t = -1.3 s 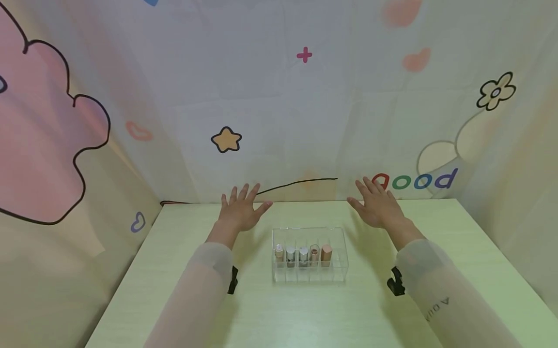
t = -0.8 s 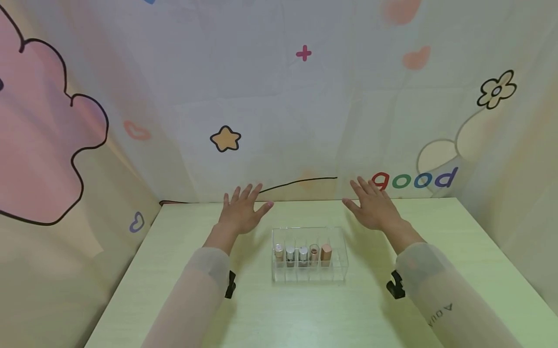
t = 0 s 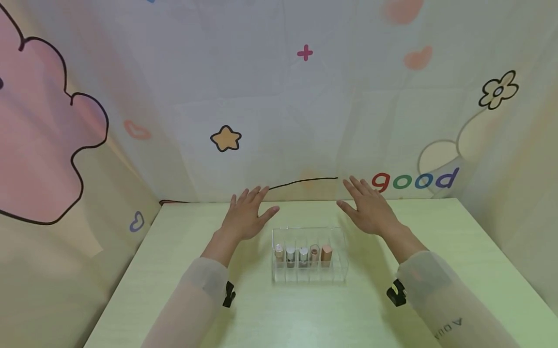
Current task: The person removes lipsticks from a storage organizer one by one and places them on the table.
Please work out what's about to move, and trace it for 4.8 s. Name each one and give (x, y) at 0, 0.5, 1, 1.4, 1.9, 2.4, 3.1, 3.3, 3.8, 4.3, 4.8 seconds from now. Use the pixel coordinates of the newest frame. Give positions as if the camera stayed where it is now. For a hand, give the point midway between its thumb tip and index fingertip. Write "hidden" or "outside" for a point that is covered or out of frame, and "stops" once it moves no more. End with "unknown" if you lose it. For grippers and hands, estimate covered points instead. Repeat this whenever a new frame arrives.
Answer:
left hand: (277, 196) (277, 198) (278, 202) (278, 207) (276, 210) (278, 220) (284, 234) (285, 237) (287, 240) stops

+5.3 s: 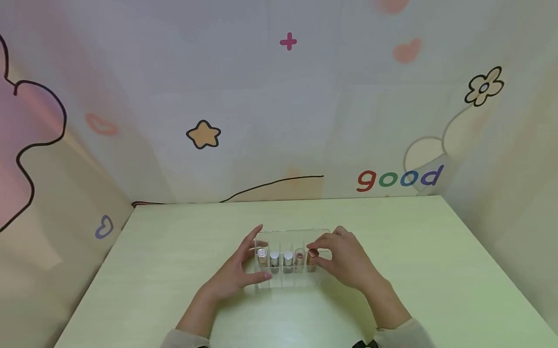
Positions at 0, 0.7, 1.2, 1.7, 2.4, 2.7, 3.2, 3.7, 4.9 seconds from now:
peach-orange square lipstick: (312, 259) (312, 258) (313, 258) (313, 256) (313, 255) (313, 254) (315, 251) (318, 249) (321, 242)
right hand: (311, 251) (311, 250) (312, 250) (311, 247) (311, 244) (313, 242) (316, 240) (319, 238) (323, 232)

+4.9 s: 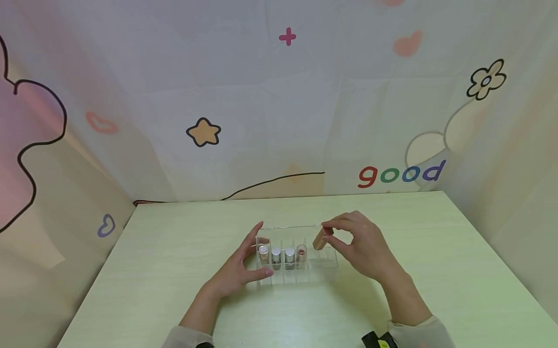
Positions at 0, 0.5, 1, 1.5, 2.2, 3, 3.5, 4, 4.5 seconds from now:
peach-orange square lipstick: (323, 239) (325, 236) (327, 235) (332, 234) (337, 231) (343, 230) (344, 231) stops
right hand: (324, 229) (327, 226) (328, 225) (333, 222) (339, 221) (344, 219) stops

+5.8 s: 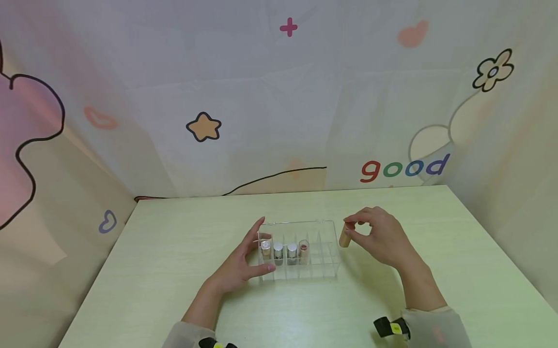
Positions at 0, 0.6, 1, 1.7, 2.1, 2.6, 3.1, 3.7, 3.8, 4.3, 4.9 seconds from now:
right hand: (344, 225) (343, 226) (343, 227) (342, 227) (341, 228) (342, 227) (341, 225) (339, 221) (339, 221) (336, 223) (328, 226)

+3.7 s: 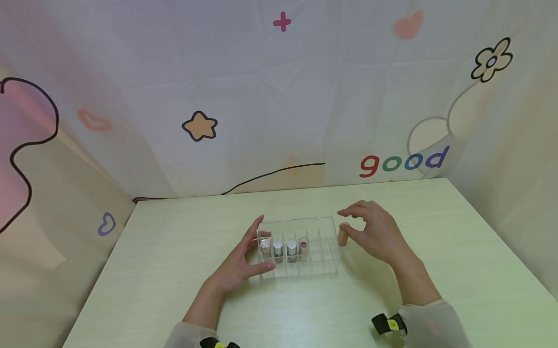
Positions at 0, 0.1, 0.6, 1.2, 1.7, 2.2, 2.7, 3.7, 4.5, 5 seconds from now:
right hand: (338, 218) (338, 218) (335, 219) (328, 223) (324, 225) (317, 230) (312, 234) (306, 238) stops

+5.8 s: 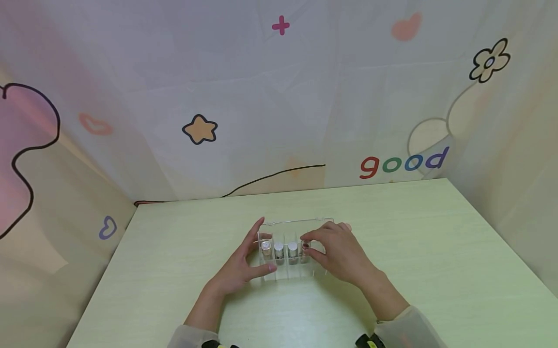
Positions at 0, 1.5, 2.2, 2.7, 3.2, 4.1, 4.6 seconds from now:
pale pink lipstick with clear cap: (305, 249) (307, 245) (308, 243) (309, 241) (311, 239) (315, 235) (318, 234)
right hand: (304, 242) (307, 237) (308, 233) (310, 232) (313, 230) (318, 225) (321, 225)

